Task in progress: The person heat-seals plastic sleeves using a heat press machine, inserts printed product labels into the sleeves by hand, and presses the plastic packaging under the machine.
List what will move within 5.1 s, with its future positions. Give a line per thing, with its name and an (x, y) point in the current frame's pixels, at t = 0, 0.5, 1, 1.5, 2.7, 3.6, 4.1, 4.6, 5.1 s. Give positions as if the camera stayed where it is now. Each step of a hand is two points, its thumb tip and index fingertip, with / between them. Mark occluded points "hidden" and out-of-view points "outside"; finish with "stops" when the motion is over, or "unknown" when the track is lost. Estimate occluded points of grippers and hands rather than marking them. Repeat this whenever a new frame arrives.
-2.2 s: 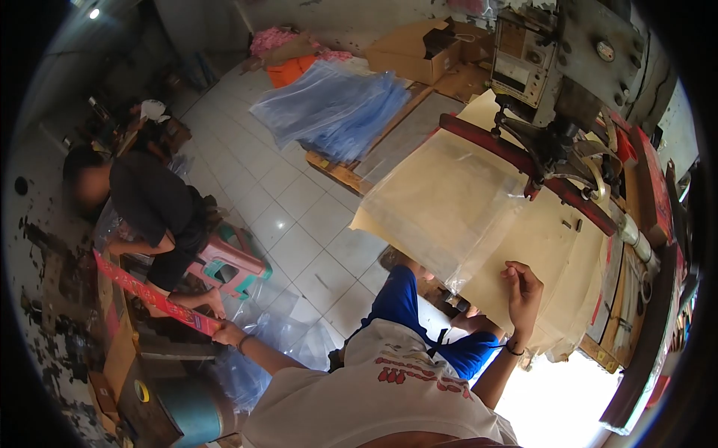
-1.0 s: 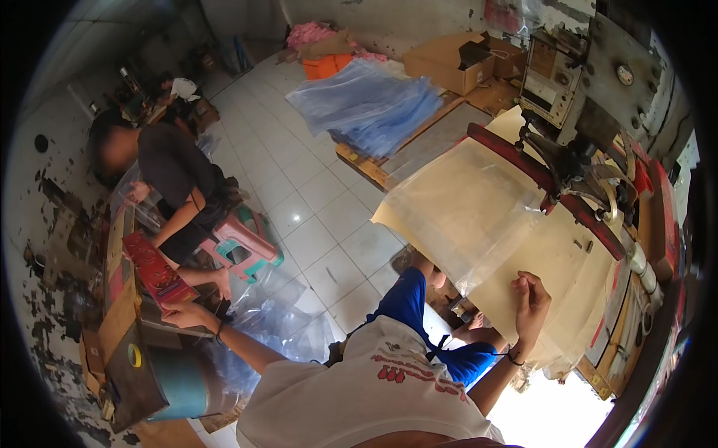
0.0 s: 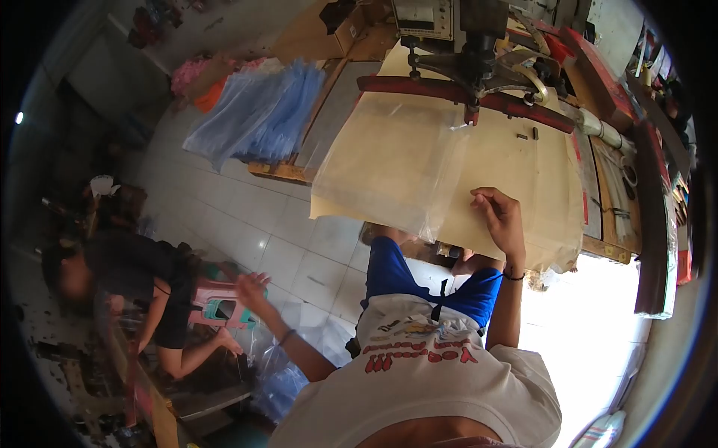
long red printed label strip in plastic sleeve: (132, 381) (132, 381) (132, 381) (132, 381) (182, 340) (286, 175) (298, 177) (400, 143) (458, 146)
clear plastic sleeve: (398, 164) (397, 163) (378, 177) (400, 167) (408, 169) (412, 190) stops
left hand: (242, 279)/(244, 273) (408, 241)/(419, 247) (350, 245)/(365, 241) (361, 223)/(364, 213) (202, 343)/(199, 328) (391, 246)/(366, 210) (332, 213)/(325, 193) (389, 228)/(391, 204) (393, 194)/(391, 166)
right hand: (478, 197)/(475, 193) (473, 197)/(473, 178) (450, 171)/(460, 158) (474, 183)/(481, 156) (486, 177)/(492, 161) (431, 221)/(430, 206) (452, 238)/(451, 229) (445, 222)/(445, 207) (524, 218)/(539, 191)

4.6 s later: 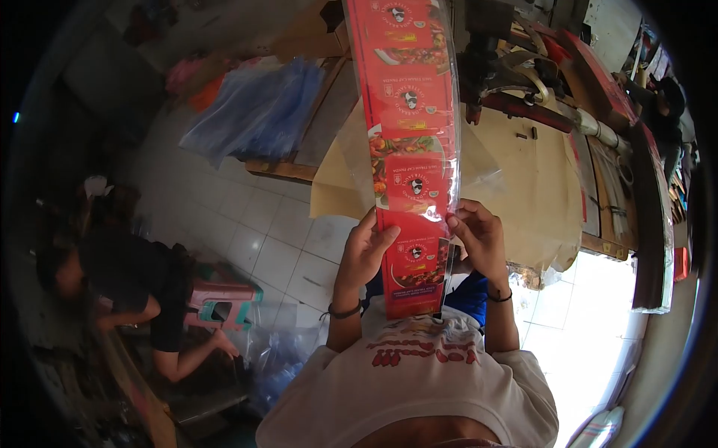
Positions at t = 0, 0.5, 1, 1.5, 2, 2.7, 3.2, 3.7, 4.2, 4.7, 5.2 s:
long red printed label strip in plastic sleeve: (411, 140) (482, 145) (465, 156) (458, 161) (468, 153) (447, 148) (459, 139) (458, 137) (481, 146) (486, 148) (497, 145)
left hand: (395, 226)/(397, 202) (400, 191)/(397, 164) (446, 141)/(459, 127) (426, 116)/(427, 109) (397, 142)/(392, 114) (325, 124)/(309, 106) (325, 123)/(313, 103) (332, 133)/(328, 120) (357, 142)/(355, 126) (363, 142)/(362, 129) (361, 140)/(360, 134)
right hand: (451, 219)/(450, 205) (528, 215)/(542, 189) (577, 168)/(580, 158) (568, 157)/(567, 148) (580, 164)/(578, 154) (579, 176)/(581, 157) (595, 173)/(597, 157) (592, 178)/(590, 167) (600, 174)/(593, 176) stops

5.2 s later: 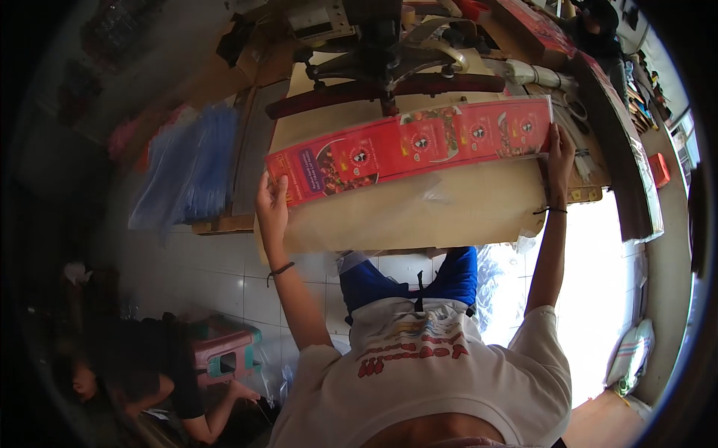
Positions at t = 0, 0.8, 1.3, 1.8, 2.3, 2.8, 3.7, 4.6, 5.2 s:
long red printed label strip in plastic sleeve: (415, 143) (415, 143) (407, 145) (458, 214) (674, 205) (639, 134) (628, 119) (622, 127) (622, 127)
clear plastic sleeve: (365, 213) (365, 213) (365, 213) (365, 213) (365, 213) (351, 178) (347, 175) (365, 187) (319, 174)
left hand: (283, 175)/(282, 168) (272, 171)/(269, 164) (270, 171)/(269, 166) (259, 199)/(262, 187) (466, 292)/(468, 286) (346, 231)/(328, 207) (367, 254)/(331, 206) (377, 260)/(361, 218) (349, 231)/(337, 211)
right hand: (554, 126)/(547, 123) (546, 131)/(542, 125) (540, 131)/(536, 128) (393, 243)/(396, 223) (658, 245)/(664, 235) (664, 168)/(663, 159) (654, 163)/(652, 157) (579, 152)/(568, 137) (398, 190)/(398, 165)

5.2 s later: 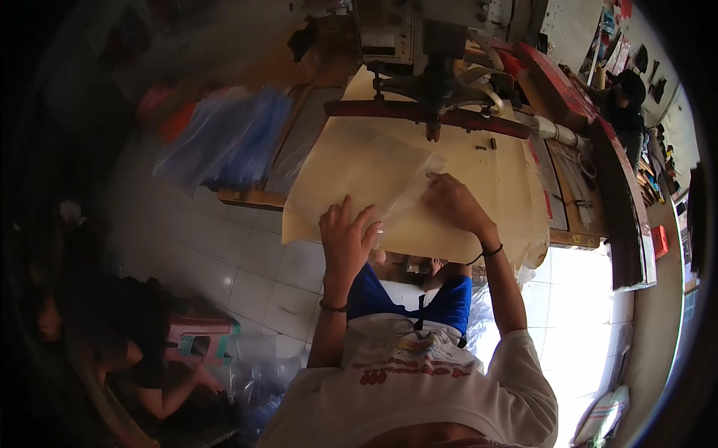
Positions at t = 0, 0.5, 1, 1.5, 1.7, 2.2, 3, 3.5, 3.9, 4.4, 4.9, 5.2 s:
clear plastic sleeve: (359, 174) (341, 159) (320, 159) (372, 151) (381, 151) (380, 153) (398, 137) (435, 136) (447, 133) (455, 133) stops
left hand: (378, 226)/(371, 205) (357, 221)/(350, 186) (321, 225)/(312, 210) (328, 211)/(324, 204) (321, 206)/(323, 195) (331, 213)/(337, 195) (354, 172)/(369, 156) (388, 156)/(395, 139) (398, 137)/(402, 125) (400, 135)/(400, 129) (411, 135)/(405, 132) (411, 137)/(410, 126)
right hand: (427, 201)/(431, 180) (423, 188)/(413, 161) (416, 177)/(411, 170) (425, 175)/(427, 170) (426, 183)/(418, 172) (433, 183)/(423, 169) (450, 154)/(443, 142) (481, 156)/(480, 151) (490, 151)/(489, 146) (491, 148)/(494, 146) (488, 146)/(486, 138) (488, 147)/(484, 135)

